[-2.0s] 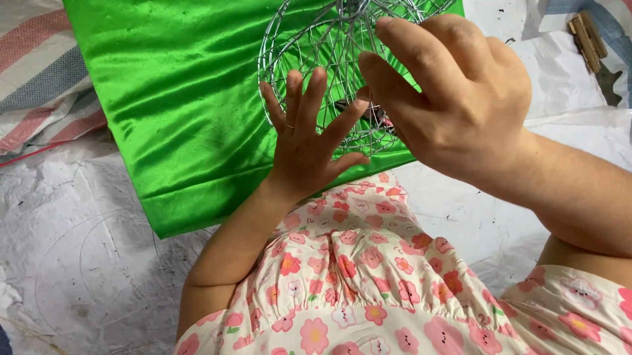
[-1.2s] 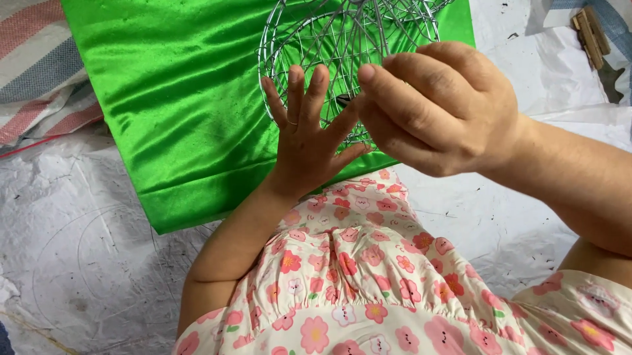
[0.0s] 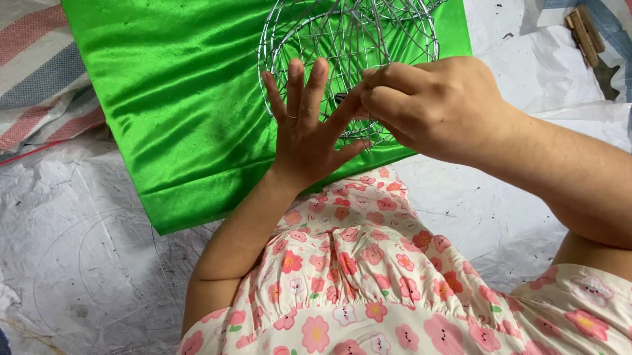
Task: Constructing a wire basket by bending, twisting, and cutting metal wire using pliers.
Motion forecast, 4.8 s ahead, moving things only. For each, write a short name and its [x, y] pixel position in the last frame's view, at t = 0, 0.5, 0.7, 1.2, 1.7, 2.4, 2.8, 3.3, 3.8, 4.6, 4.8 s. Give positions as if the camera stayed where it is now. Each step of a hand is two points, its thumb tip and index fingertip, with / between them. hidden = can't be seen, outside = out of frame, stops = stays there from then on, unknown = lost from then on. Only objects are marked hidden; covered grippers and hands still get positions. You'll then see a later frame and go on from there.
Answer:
wire basket with hook: [349, 59] [350, 57] [347, 56] [355, 54] [353, 52] [356, 51] [358, 51] [358, 48] [357, 52] stops
short thin wire piece: [368, 116] [373, 115] [375, 118] [377, 116] [370, 117] [369, 122] [373, 119] [377, 118] [371, 132] stops
left hand: [375, 134]/[364, 88] [378, 140]/[362, 84] [377, 142]/[361, 86] [380, 134]/[376, 93] [384, 125]/[364, 106] [385, 87]/[366, 105] [385, 84]/[370, 106] [393, 66]/[371, 88] [400, 53]/[377, 76] [381, 89]/[359, 85] [377, 97]/[353, 95]
right hand: [373, 99]/[375, 100] [386, 109]/[372, 96] [406, 114]/[397, 113] [379, 120]/[369, 112] [375, 127]/[368, 120] [371, 137]/[369, 133] [373, 137]/[369, 137] [376, 136]/[372, 137] [358, 158]/[356, 161] [365, 130]/[364, 126] [364, 129]/[365, 126]

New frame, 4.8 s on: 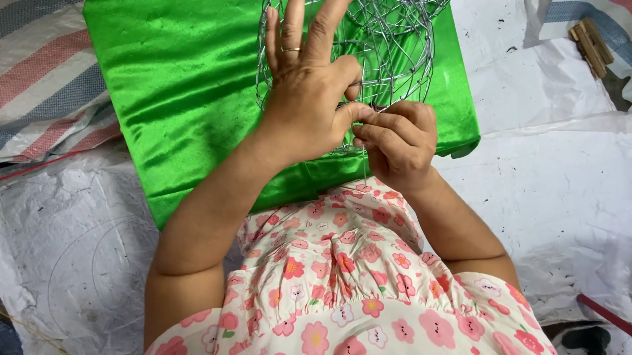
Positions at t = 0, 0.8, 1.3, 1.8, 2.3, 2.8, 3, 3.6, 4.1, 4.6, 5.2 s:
wire basket with hook: [346, 61] [351, 55] [348, 52] [345, 65] [344, 64] [335, 74] [338, 74] [324, 72] [320, 81] [331, 83] [322, 72]
short thin wire piece: [363, 133] [363, 171] [375, 103] [368, 78] [371, 74] [360, 82] [358, 96] [356, 81] [363, 59] [326, 133] [248, 31]
left hand: [367, 101]/[343, 98] [370, 87]/[342, 92] [385, 93]/[358, 80] [385, 129]/[362, 124] [381, 120]/[361, 127] [378, 117]/[355, 125] [379, 120]/[359, 119] [366, 104]/[357, 94] [371, 77]/[368, 73] [332, 149]/[325, 142] [262, 44]/[261, 51]
right hand: [354, 130]/[355, 128] [351, 171]/[348, 172] [374, 101]/[386, 104] [366, 0]/[369, 17] [367, 36]/[360, 34] [358, 51]/[341, 49] [353, 73]/[340, 68] [337, 127]/[356, 96] [309, 131]/[318, 119] [417, 131]/[428, 124] [385, 81]/[388, 39]

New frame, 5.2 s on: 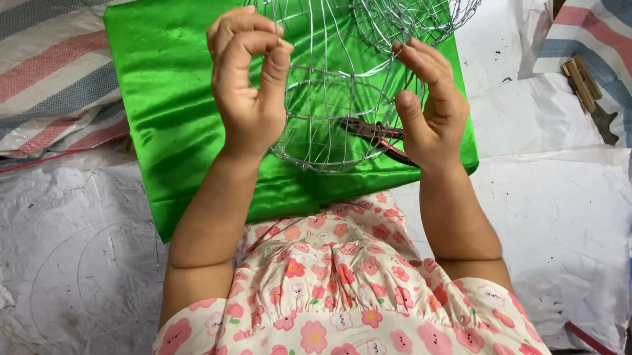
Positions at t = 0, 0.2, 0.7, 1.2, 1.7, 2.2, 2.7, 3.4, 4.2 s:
wire basket with hook: [341, 79] [324, 80] [325, 85] [326, 88] [335, 81] [337, 82] [339, 85] [343, 101] [342, 122]
short thin wire piece: [278, 35] [257, 19] [281, 6] outside outside outside outside [331, 50] [370, 102]
left hand: [289, 48]/[286, 55] [268, 31]/[266, 37] [290, 16]/[299, 9] outside/[309, 8] outside/[308, 5] outside/[309, 9] [322, 7]/[309, 24] [358, 83]/[338, 68] [379, 133]/[373, 129]
right hand: [397, 91]/[402, 53] [389, 78]/[391, 37] [414, 43]/[409, 9] [408, 104]/[429, 35] [341, 149]/[359, 107] [352, 148]/[365, 112] [339, 161]/[358, 129] [386, 193]/[409, 153] [364, 147]/[366, 138]

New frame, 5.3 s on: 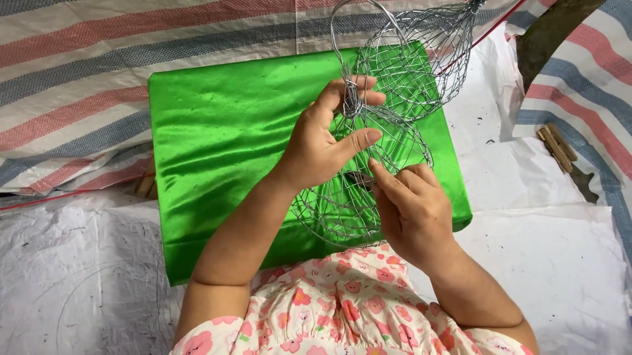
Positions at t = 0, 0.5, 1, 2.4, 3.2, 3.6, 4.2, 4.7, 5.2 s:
wire basket with hook: [360, 168] [365, 167] [363, 166] [367, 164] [368, 166] [372, 167] [372, 166] stops
short thin wire piece: [369, 156] [383, 185] [379, 185] hidden hidden hidden hidden hidden hidden
left hand: [381, 136]/[372, 89] [381, 125]/[373, 103] [396, 144]/[390, 124] [401, 183]/[396, 105] [400, 179]/[398, 108] [401, 170]/[396, 113] [405, 172]/[398, 114] [407, 176]/[402, 116] [410, 180]/[405, 115]
right hand: [377, 184]/[368, 164] [383, 195]/[385, 177] [386, 198]/[379, 189] [440, 157]/[416, 135] [429, 154]/[412, 136] [426, 158]/[408, 138] [408, 152]/[394, 136] [407, 152]/[399, 136] [404, 159]/[400, 125]

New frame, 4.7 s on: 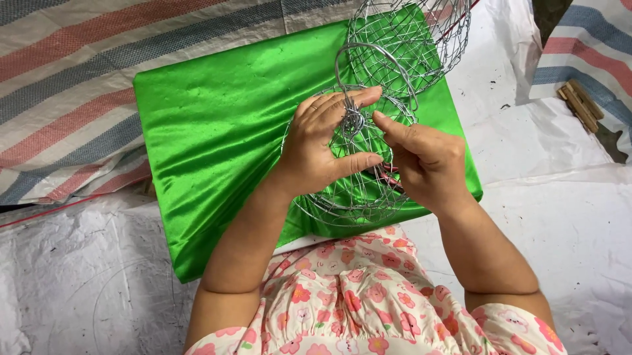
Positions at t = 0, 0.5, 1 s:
right hand: [390, 133]/[377, 117] [386, 141]/[375, 105] [383, 136]/[374, 92]

